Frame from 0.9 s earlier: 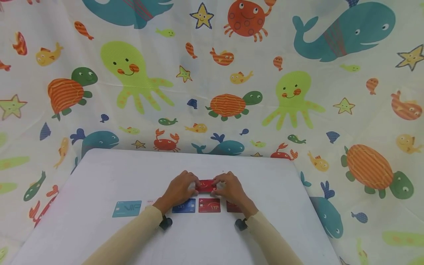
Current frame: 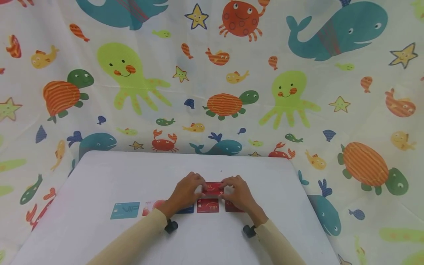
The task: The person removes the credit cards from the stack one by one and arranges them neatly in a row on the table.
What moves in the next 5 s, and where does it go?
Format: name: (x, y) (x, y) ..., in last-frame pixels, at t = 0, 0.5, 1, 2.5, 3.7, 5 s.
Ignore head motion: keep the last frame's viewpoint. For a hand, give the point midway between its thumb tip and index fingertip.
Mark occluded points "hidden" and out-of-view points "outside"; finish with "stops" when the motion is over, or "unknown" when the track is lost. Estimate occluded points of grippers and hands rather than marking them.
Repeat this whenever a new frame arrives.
red credit card: (213, 188) (218, 190) (224, 193) (237, 198) (246, 201) (254, 203)
left hand: (203, 193) (209, 195) (214, 197) (227, 202) (237, 206) (245, 208)
right hand: (214, 192) (219, 195) (225, 197) (239, 202) (248, 205) (256, 206)

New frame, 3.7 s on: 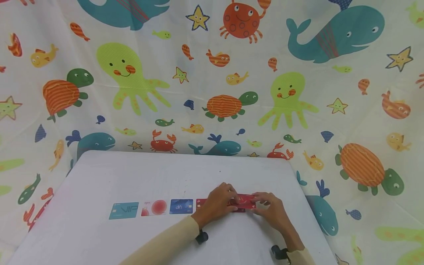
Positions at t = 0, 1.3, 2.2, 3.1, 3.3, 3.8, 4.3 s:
red credit card: (245, 201) (253, 203) (259, 204) stops
left hand: (236, 206) (244, 208) (250, 208) (253, 208) stops
right hand: (247, 205) (255, 206) (262, 205) (264, 206) stops

